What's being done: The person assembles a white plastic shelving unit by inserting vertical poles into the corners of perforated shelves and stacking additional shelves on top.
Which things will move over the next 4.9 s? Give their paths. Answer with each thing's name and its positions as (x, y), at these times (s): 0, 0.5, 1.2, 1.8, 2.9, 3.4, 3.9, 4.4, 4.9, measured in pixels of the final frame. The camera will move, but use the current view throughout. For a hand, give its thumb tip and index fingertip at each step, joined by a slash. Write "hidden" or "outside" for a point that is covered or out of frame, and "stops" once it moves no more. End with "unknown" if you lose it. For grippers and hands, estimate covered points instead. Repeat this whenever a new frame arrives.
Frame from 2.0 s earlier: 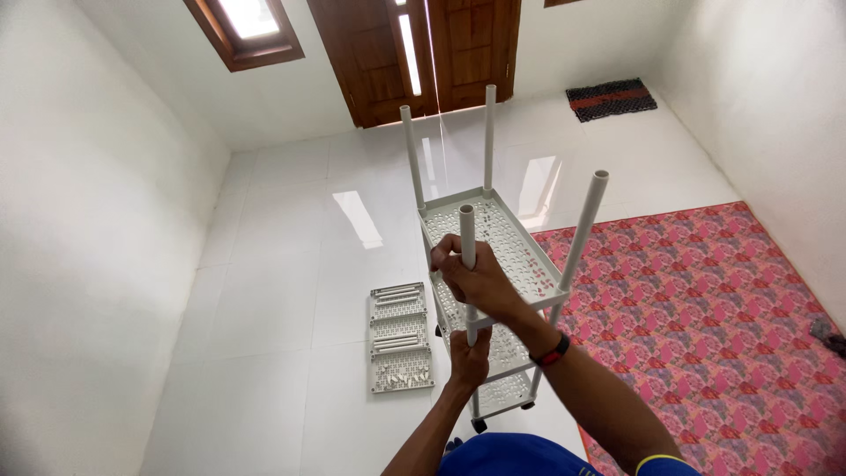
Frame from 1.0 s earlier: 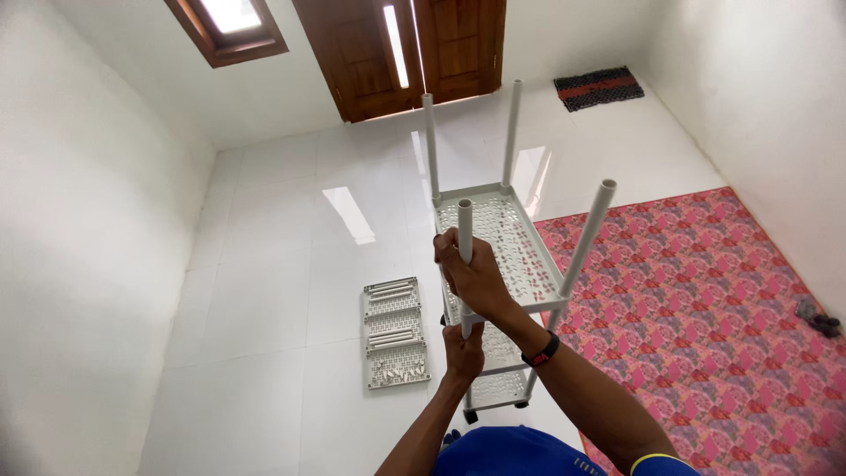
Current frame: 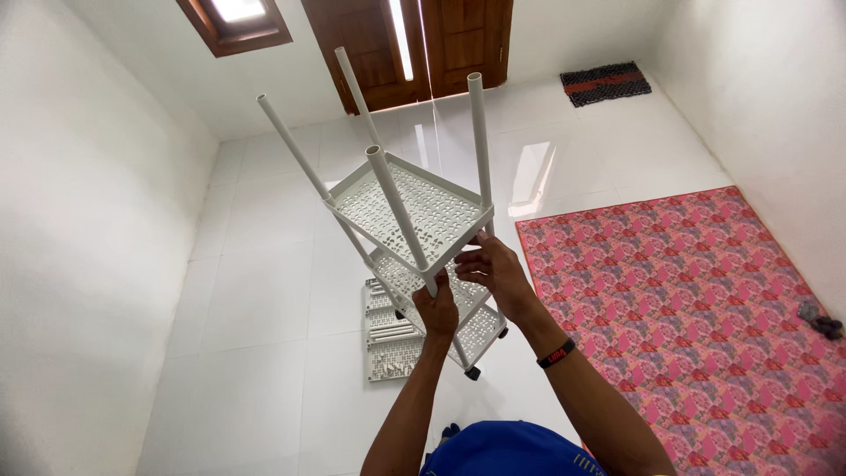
white wheeled shelving unit: (420, 241) (427, 240) (445, 249) (450, 260) (443, 262) (445, 259) (473, 238) (481, 283) (478, 295)
left hand: (439, 272)/(454, 280) (462, 276)/(470, 296) (382, 270)/(404, 250) (413, 264)/(409, 255) (411, 249)/(409, 251) (412, 239)/(413, 240) (369, 238)/(383, 252) (396, 217)/(419, 239) (396, 231)/(419, 253)
right hand: (485, 236)/(465, 244) (475, 234)/(472, 236) (512, 236)/(501, 238) (527, 219)/(508, 218) (536, 234)/(533, 244) (497, 219)/(501, 227) (526, 183)/(528, 187) (527, 187)/(529, 201) (523, 210)/(524, 221)

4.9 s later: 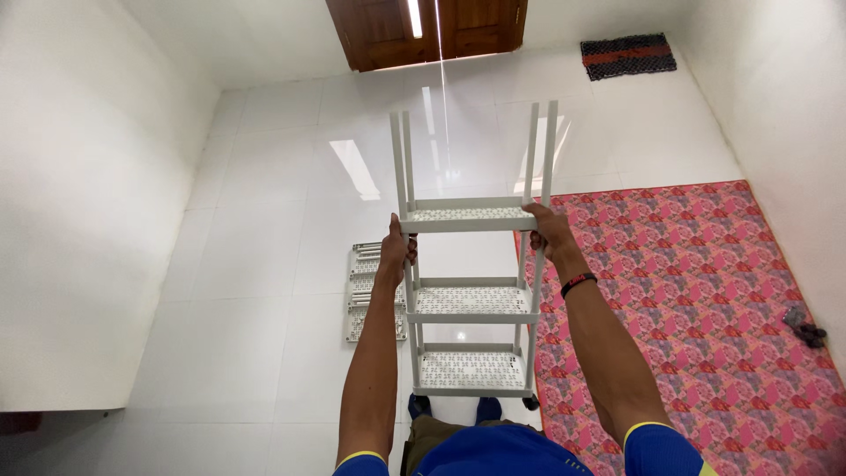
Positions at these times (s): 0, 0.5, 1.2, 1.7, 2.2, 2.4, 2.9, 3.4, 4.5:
white wheeled shelving unit: (471, 288) (470, 248) (478, 267) (469, 265) stops
left hand: (392, 215)/(414, 238) (404, 233)/(414, 241) (424, 275)/(427, 273) (416, 271)/(420, 274) (420, 265)/(423, 268) (422, 259)/(426, 262) (425, 259)/(424, 261) (427, 262)/(428, 265) (431, 253)/(433, 257)
right hand: (527, 205)/(527, 216) (523, 229)/(526, 227) (543, 252)/(536, 249) (521, 252)/(523, 247) (518, 246)/(517, 244) (514, 241)/(514, 239) (507, 240)/(506, 237) (505, 249)/(505, 245) (512, 243)/(510, 248)

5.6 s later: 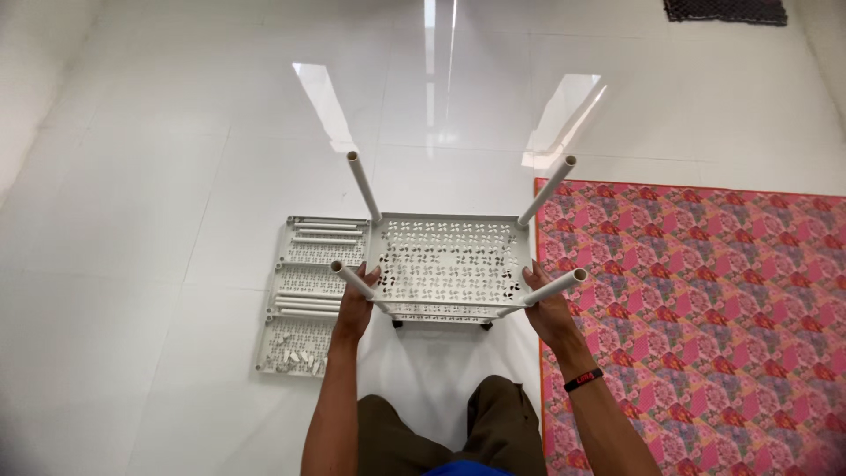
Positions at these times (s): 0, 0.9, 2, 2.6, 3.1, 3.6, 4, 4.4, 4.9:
white wheeled shelving unit: (448, 271) (425, 251) (418, 256) stops
white perforated shelf tray: (324, 242) (324, 242) (324, 242) (324, 242) (339, 254) (339, 253) (333, 250) (314, 242) (264, 249)
left hand: (376, 271)/(378, 262) (349, 246)/(360, 249) (301, 280)/(313, 286) (307, 270)/(307, 272) (288, 259)/(279, 255) (289, 260)/(281, 256) (281, 258)/(276, 255) (251, 250)/(247, 247) (175, 263)/(169, 258)
right hand: (529, 270)/(517, 256) (507, 253)/(497, 245) (351, 302)/(348, 307) (344, 257)/(354, 259) (356, 256)/(367, 261) (354, 261)/(365, 263) (349, 252)/(358, 252) (334, 247)/(348, 241) (292, 260)/(316, 241)

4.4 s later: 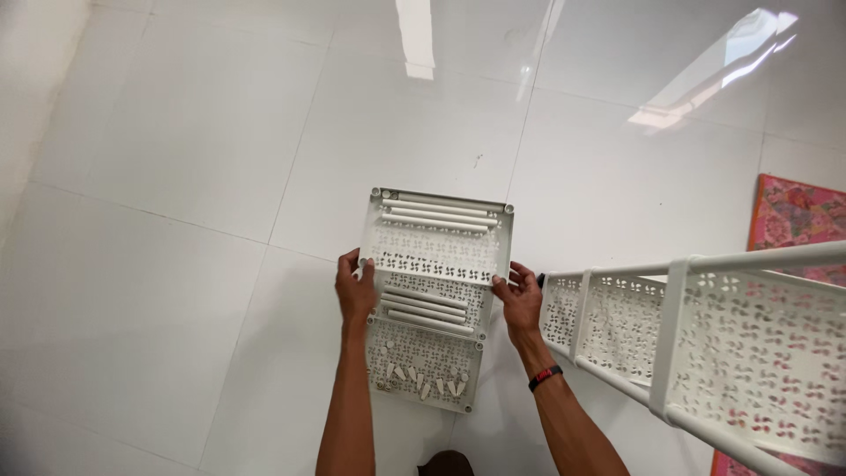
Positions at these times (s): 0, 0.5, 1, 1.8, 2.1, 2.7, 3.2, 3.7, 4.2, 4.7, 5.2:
white wheeled shelving unit: (674, 337) (674, 337) (674, 337) (674, 337) (674, 337) (674, 337) (674, 337) (645, 371) (638, 377) (629, 365) (631, 377)
white perforated shelf tray: (438, 238) (415, 305) outside outside outside outside outside outside outside outside outside
left hand: (370, 259)/(362, 251) (309, 337)/(293, 318) outside outside/(705, 417) outside/(715, 407) (736, 454)/(675, 371) (636, 388)/(634, 385) (605, 395)/(615, 407) (605, 399)/(607, 415) (579, 369)/(581, 381) (591, 380)/(571, 309)
right hand: (496, 275)/(509, 262) (509, 362)/(528, 314) outside outside outside outside outside outside outside outside outside

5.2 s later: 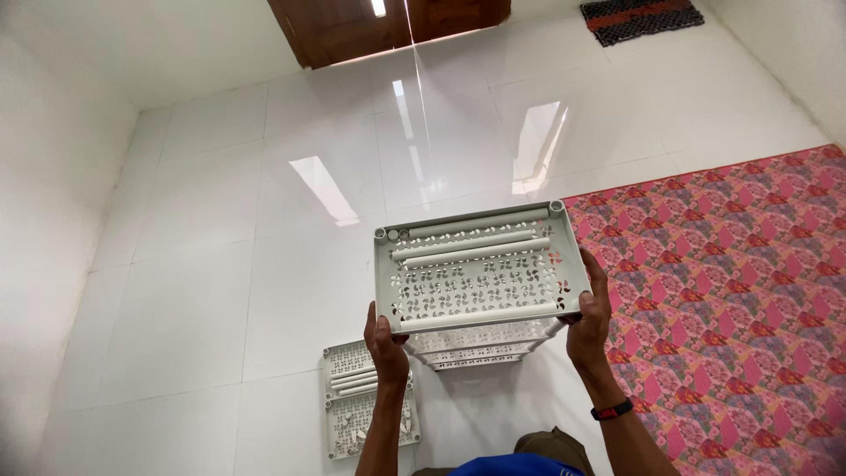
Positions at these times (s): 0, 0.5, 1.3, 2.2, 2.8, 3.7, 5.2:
white wheeled shelving unit: (478, 345) (481, 347) (483, 374) (485, 382) (483, 382) (487, 386) (486, 374)
white perforated shelf tray: (477, 268) (475, 273) (477, 303) (477, 309) (477, 308) (480, 317) (481, 310)
left hand: (382, 319)/(380, 297) (380, 328)/(385, 305) (357, 276)/(378, 264) (367, 272)/(387, 274) (367, 272)/(388, 274) (372, 270)/(383, 276) (377, 266)/(376, 267)
right hand: (585, 294)/(582, 251) (586, 302)/(584, 259) (566, 228)/(543, 222) (553, 232)/(538, 241) (549, 232)/(534, 243) (552, 241)/(538, 244) (557, 238)/(552, 226)

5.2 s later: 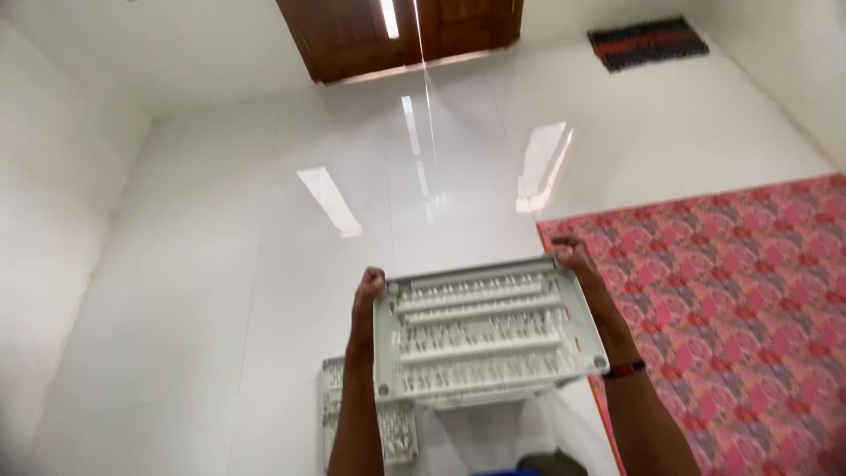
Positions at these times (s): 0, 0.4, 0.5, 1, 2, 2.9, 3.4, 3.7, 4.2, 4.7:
white wheeled shelving unit: (489, 395) (484, 386) (485, 388) (493, 392) (489, 370) (486, 377) (485, 374) (487, 373) (493, 379) (493, 379)
white perforated shelf tray: (485, 329) (482, 310) (485, 314) (494, 320) (496, 293) (499, 297) (500, 295) (502, 293) (513, 299) (513, 299)
white plastic pole: (481, 349) (481, 349) (481, 349) (481, 349) (481, 349) (481, 349) (461, 350) (464, 343) (412, 385) (386, 413)
left hand: (382, 281)/(381, 282) (368, 313)/(374, 312) (369, 359)/(384, 342) (395, 383)/(400, 349) (408, 341)/(416, 312) (416, 343)/(422, 312) (417, 340)/(424, 309) (417, 337)/(423, 309) (426, 333)/(414, 312) (434, 346)/(428, 326)
right hand: (563, 259)/(557, 247) (600, 322)/(586, 301) (600, 338)/(581, 321) (608, 340)/(598, 309) (601, 299)/(609, 275) (496, 323)/(493, 293) (491, 309)/(487, 282) (488, 310)/(489, 296) (462, 290)/(455, 279) (430, 312)/(422, 301)

